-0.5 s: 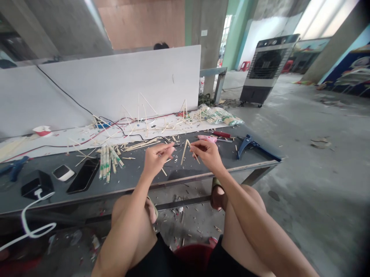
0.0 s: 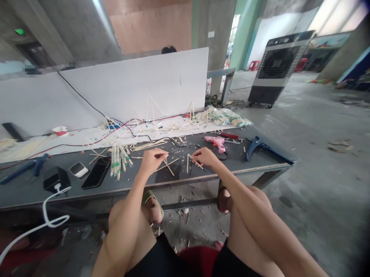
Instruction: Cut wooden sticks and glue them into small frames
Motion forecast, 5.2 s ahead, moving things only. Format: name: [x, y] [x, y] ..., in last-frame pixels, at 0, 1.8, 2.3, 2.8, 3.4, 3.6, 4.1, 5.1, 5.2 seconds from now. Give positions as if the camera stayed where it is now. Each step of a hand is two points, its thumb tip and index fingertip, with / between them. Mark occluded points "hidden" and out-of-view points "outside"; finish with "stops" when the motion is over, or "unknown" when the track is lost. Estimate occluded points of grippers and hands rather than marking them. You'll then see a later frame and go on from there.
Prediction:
blue cutting shears: [263, 147] [259, 145] [258, 145] [236, 148] [191, 153] [190, 152] [192, 150] stops
thin wooden stick: hidden [155, 146] [148, 141] [147, 142] [174, 139] [183, 140] [186, 139] [193, 139] [193, 139]
left hand: [168, 155]/[169, 155] [153, 149]/[156, 148] [145, 139]/[146, 137] [141, 138]/[141, 135] [167, 140]/[166, 136] [174, 142]/[173, 138] [177, 144]/[177, 140] [183, 142]/[186, 144] [185, 143]/[188, 144]
right hand: [193, 158]/[192, 161] [252, 147]/[264, 141] [246, 149]/[265, 146] unknown

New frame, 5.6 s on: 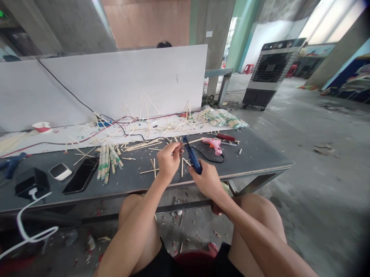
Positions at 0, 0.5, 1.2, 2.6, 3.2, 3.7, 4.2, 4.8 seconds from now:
blue cutting shears: [193, 156] [194, 157] [204, 142] [196, 146] [210, 145] [187, 166] stops
thin wooden stick: [190, 142] [191, 141] [191, 158] [188, 161] [189, 154] [176, 145] [183, 151] [184, 150]
left hand: [179, 145]/[184, 146] [181, 146]/[183, 147] [186, 158]/[187, 159] [180, 165]/[183, 158] [180, 156]/[180, 158] [169, 151]/[170, 153] [171, 155]/[175, 157] [170, 155]/[175, 156]
right hand: [191, 167]/[194, 172] [193, 167]/[196, 171] [201, 157]/[202, 153] [199, 157]/[198, 156] [202, 157]/[204, 156] [183, 179]/[186, 178] stops

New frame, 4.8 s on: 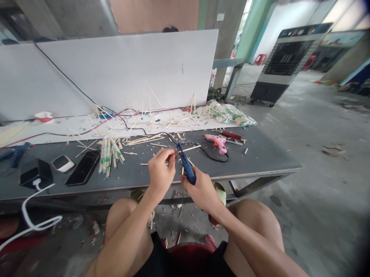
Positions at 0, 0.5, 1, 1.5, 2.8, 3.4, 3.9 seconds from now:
V-shaped wooden stick frame: [183, 168] [183, 168] [183, 168] [183, 168] [183, 168] [183, 168] [186, 160]
blue cutting shears: [187, 165] [187, 164] [185, 163] [180, 164] [267, 152] stops
thin wooden stick: [187, 149] [188, 149] [186, 149] hidden [179, 162] [183, 162] [184, 165]
left hand: [173, 154]/[178, 155] [174, 153]/[179, 155] [172, 152]/[176, 154] [167, 151]/[171, 154] [177, 162]/[180, 166] [183, 164]/[186, 157] [183, 167]/[184, 163]
right hand: [184, 177]/[185, 179] [185, 178]/[186, 179] [183, 177]/[185, 179] [174, 171]/[179, 173] [253, 149]/[274, 150] [199, 160]/[196, 157] [191, 161]/[189, 162]

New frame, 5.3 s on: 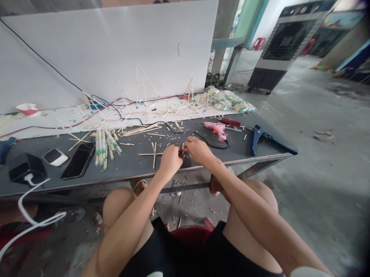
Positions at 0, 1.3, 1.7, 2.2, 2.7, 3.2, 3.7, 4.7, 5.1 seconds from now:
left hand: [183, 155]/[183, 155] [185, 151]/[186, 153] [176, 144]/[178, 146] [171, 144]/[176, 145] [174, 154]/[177, 157] [176, 156]/[180, 158] [181, 153]/[185, 156] [180, 151]/[184, 154] [182, 147]/[184, 148]
right hand: [187, 149]/[186, 150] [219, 132]/[221, 132] [194, 152]/[194, 153] [188, 154]/[186, 155] [194, 150]/[181, 144] [193, 147]/[188, 143] [192, 154]/[192, 151] [210, 136]/[205, 128] [217, 135]/[222, 134]

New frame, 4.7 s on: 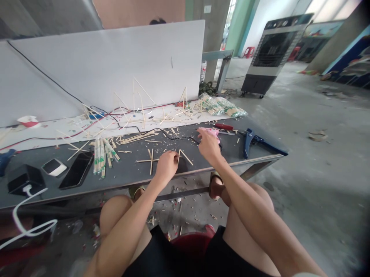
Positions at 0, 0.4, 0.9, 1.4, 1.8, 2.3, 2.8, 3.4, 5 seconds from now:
pink hot glue gun: [212, 133] [211, 133] [222, 129] [211, 135] [202, 140] [202, 140] [202, 140] [203, 139] [213, 132]
left hand: [176, 157]/[180, 159] [177, 152]/[179, 154] [174, 145]/[174, 147] [173, 145]/[174, 147] [174, 146]/[175, 147] [174, 147]/[175, 148] [174, 148]/[176, 149] [175, 148]/[176, 149] [177, 150]/[179, 152]
right hand: [203, 141]/[199, 134] [211, 139]/[216, 139] [209, 131]/[209, 133] unknown

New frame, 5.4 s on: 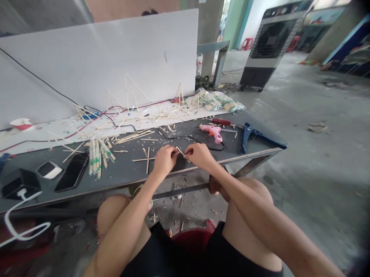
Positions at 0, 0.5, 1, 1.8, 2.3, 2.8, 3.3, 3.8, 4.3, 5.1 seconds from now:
pink hot glue gun: [213, 131] [213, 131] [213, 131] [213, 131] [213, 131] [213, 131] [213, 131] [213, 131] [213, 131] [215, 116]
left hand: [177, 153]/[179, 154] [177, 154]/[179, 154] [177, 154]/[179, 154] [172, 153]/[175, 152] [174, 157]/[176, 156] [175, 155]/[177, 153] [178, 153]/[180, 155] [178, 153]/[181, 157] [177, 153]/[180, 156] [172, 159]/[173, 159]
right hand: [185, 156]/[184, 155] [186, 157]/[184, 156] [186, 157]/[184, 156] [185, 154]/[184, 154] [180, 153]/[177, 155] [185, 153]/[184, 152] [186, 157]/[184, 158] [186, 157]/[185, 159] [192, 144]/[191, 145] [212, 124]/[215, 122]

